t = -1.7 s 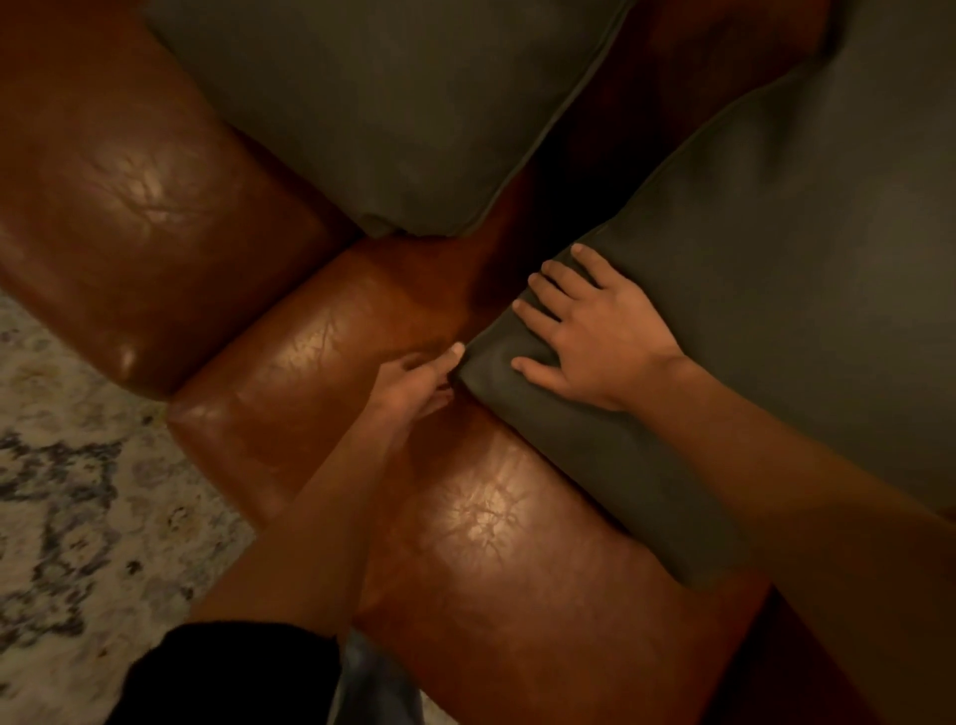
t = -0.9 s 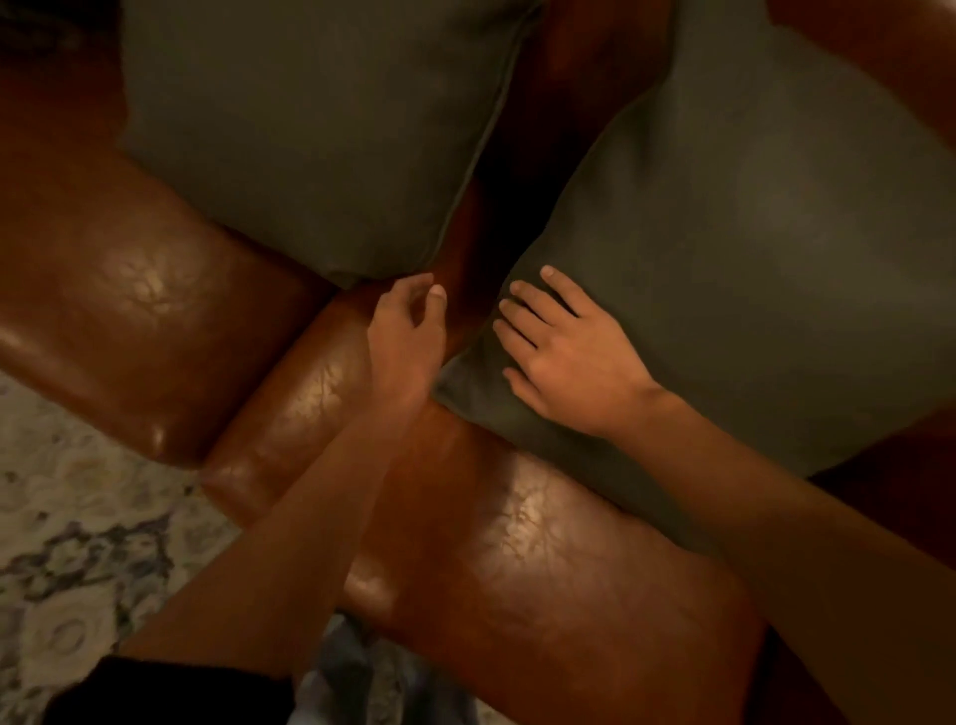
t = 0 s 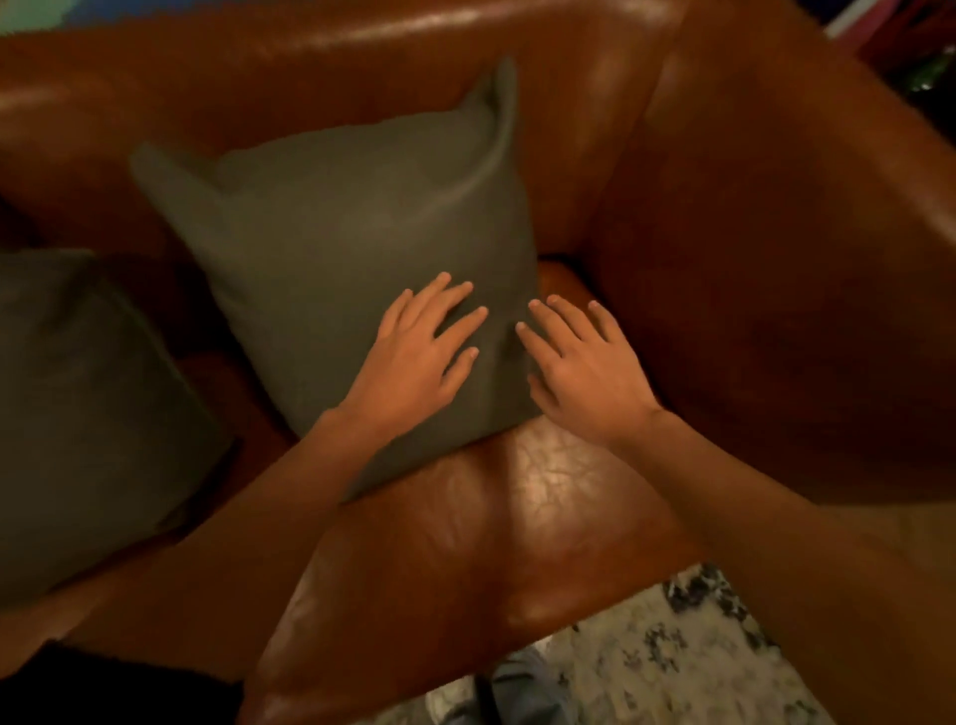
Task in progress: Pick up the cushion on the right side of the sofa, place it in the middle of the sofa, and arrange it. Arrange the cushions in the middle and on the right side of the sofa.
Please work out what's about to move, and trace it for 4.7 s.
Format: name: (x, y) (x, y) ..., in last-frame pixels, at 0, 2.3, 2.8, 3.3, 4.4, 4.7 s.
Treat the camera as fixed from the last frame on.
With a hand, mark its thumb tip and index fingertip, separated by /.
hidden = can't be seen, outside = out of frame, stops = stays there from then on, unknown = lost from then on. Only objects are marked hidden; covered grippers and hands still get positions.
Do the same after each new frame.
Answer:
gray-green square cushion: (373, 277) (392, 253) (379, 258) (377, 266) (370, 293) (389, 290)
left hand: (469, 352)/(477, 313) (550, 336)/(548, 306) (547, 338)/(545, 308) (544, 337)/(542, 309) (376, 275)/(303, 207) (340, 275)/(241, 219)
right hand: (536, 374)/(526, 322) (579, 364)/(565, 386) (558, 383)/(555, 382) (568, 377)/(574, 380) (388, 246)/(377, 193) (387, 246)/(370, 199)

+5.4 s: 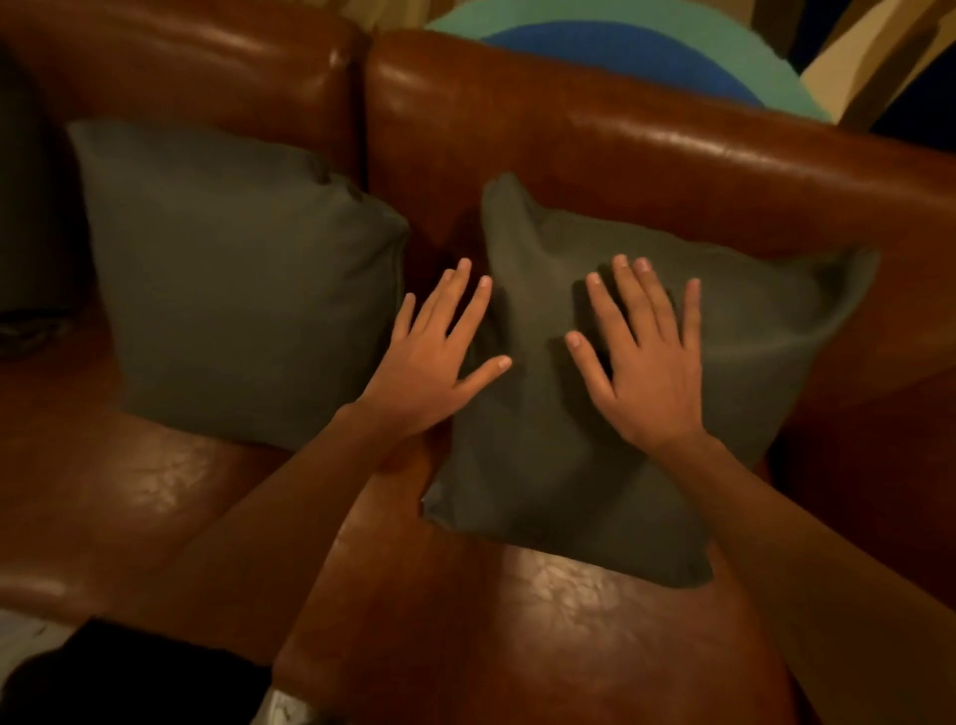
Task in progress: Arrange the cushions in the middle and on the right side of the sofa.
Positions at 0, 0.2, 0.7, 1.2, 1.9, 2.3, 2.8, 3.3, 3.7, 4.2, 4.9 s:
left hand: (506, 357)/(484, 276) (417, 334)/(407, 260) (159, 271)/(162, 179) (203, 226)/(215, 146) (234, 211)/(274, 141) (245, 216)/(282, 142) (234, 214)/(274, 143) (246, 217)/(273, 156) (278, 180)/(303, 134) (377, 153)/(378, 145) (364, 135)/(354, 160)
right hand: (578, 326)/(601, 272) (472, 299)/(487, 242) (248, 237)/(279, 186) (273, 181)/(309, 142) (311, 153)/(343, 161) (358, 186)/(361, 202) (400, 171)/(402, 180) (413, 161)/(409, 170) (412, 129)/(452, 169) (413, 177)/(397, 172) (426, 127)/(409, 160)

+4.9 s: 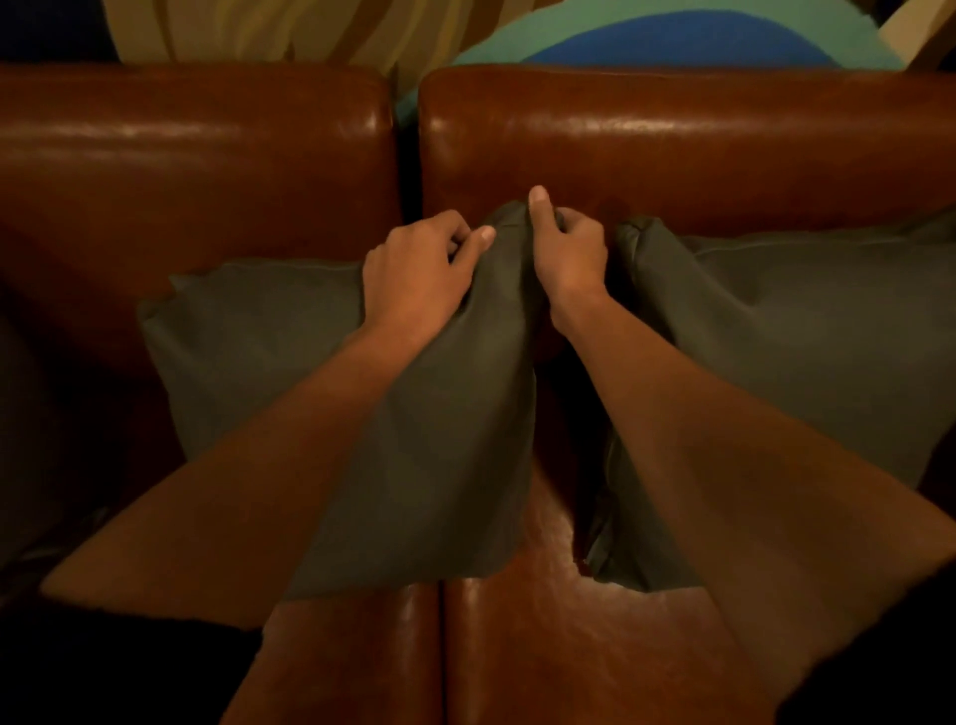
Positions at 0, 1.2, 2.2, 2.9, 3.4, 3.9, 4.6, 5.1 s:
gray-green square cushion: (366, 419) (303, 429) (284, 416) (275, 421) (259, 464) (278, 497) (310, 478) (315, 457)
left hand: (487, 222)/(468, 250) (174, 278)/(190, 264) (106, 202)/(110, 186) (94, 227)/(110, 217) (82, 403)/(106, 392) (229, 578)/(242, 558) (286, 547)/(284, 531) (297, 547)/(294, 547)
right hand: (534, 187)/(523, 229) (191, 263)/(211, 267) (196, 241)/(234, 242) (161, 247)/(198, 226) (61, 377)/(61, 319) (197, 524)/(185, 459) (243, 596)/(213, 516) (245, 587)/(208, 514)

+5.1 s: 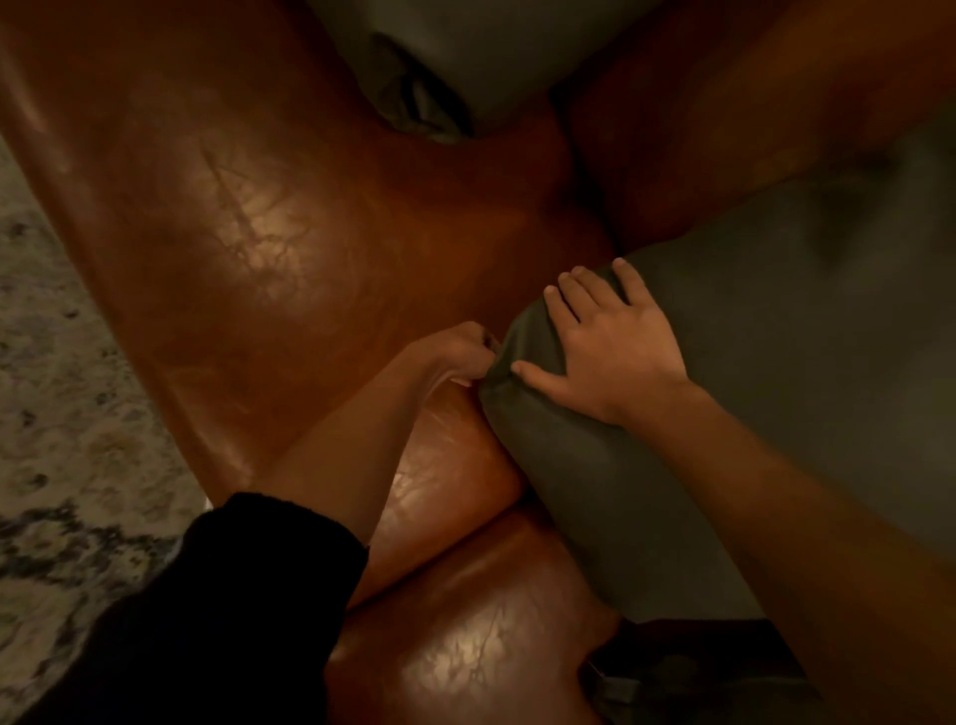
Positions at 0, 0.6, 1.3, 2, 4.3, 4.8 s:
gray-green square cushion: (762, 404) (795, 402) (803, 399) (845, 412) (814, 425) (822, 421)
left hand: (508, 370)/(506, 366) (453, 296)/(451, 293) (383, 299)/(390, 299) (478, 253)/(455, 252) (887, 638)/(871, 594) (886, 625)/(877, 586)
right hand: (513, 358)/(549, 275) (526, 348)/(563, 265) (524, 354)/(562, 267) (545, 350)/(576, 278) unknown

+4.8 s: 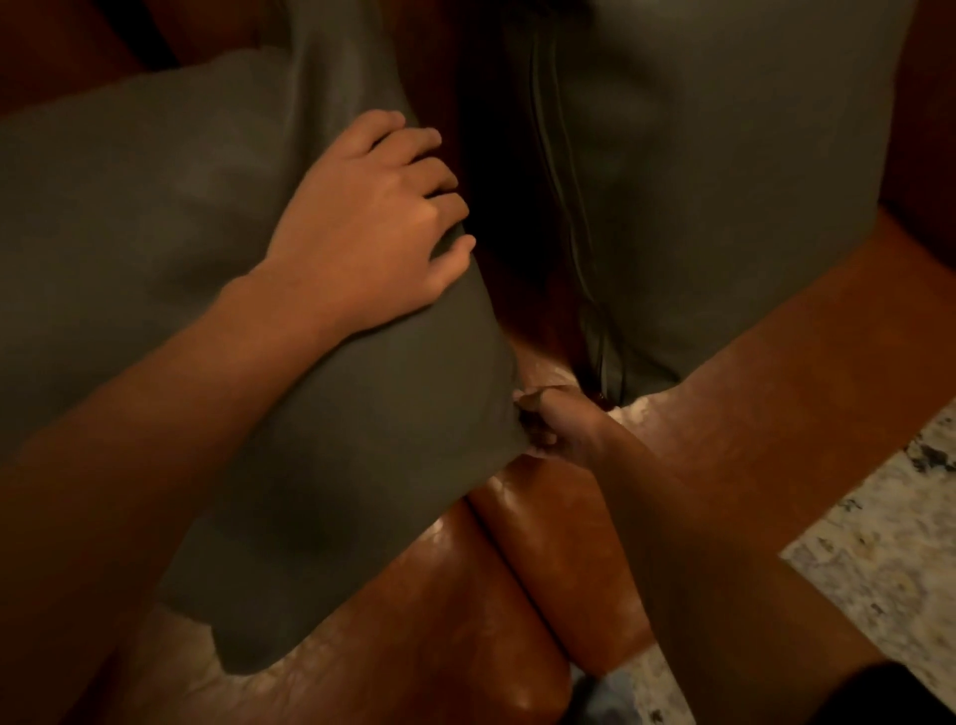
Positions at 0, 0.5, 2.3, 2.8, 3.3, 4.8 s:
gray-green square cushion: (224, 321) (230, 311) (236, 302) (232, 305) (238, 324) (282, 351)
left hand: (468, 222)/(443, 195) (529, 357)/(531, 311) (521, 407)/(517, 343) (520, 412)/(520, 340) (477, 339)/(498, 295) (300, 427)/(82, 312)

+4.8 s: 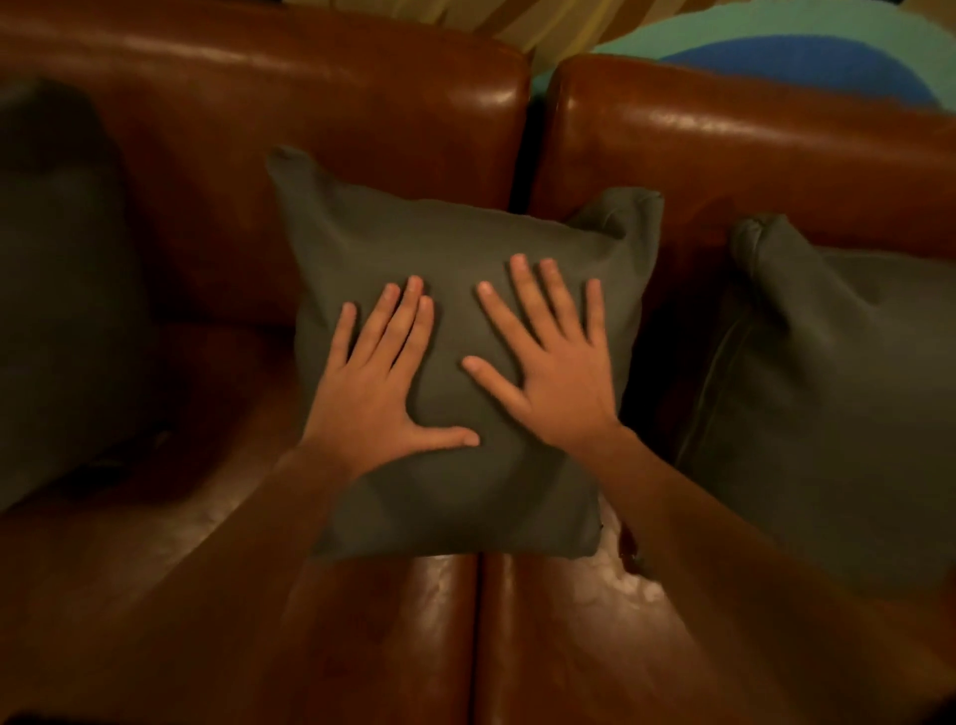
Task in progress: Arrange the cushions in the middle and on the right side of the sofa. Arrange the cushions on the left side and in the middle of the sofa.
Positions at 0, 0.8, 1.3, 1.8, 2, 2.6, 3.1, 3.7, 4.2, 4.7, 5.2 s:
gray-green square cushion: (45, 299) (45, 299) (45, 299) (45, 299) (45, 299) (45, 299) (45, 299) (45, 299) (45, 299) outside outside
left hand: (475, 431)/(425, 303) (349, 444)/(339, 298) (237, 407)/(223, 231) outside outside outside outside outside outside/(32, 391) (47, 437)/(122, 387) (22, 420)/(96, 366)
right hand: (473, 353)/(488, 283) (419, 378)/(497, 290) (318, 355)/(372, 230) outside outside outside outside outside (76, 422)/(124, 369) (130, 460)/(172, 399) (107, 443)/(122, 438)

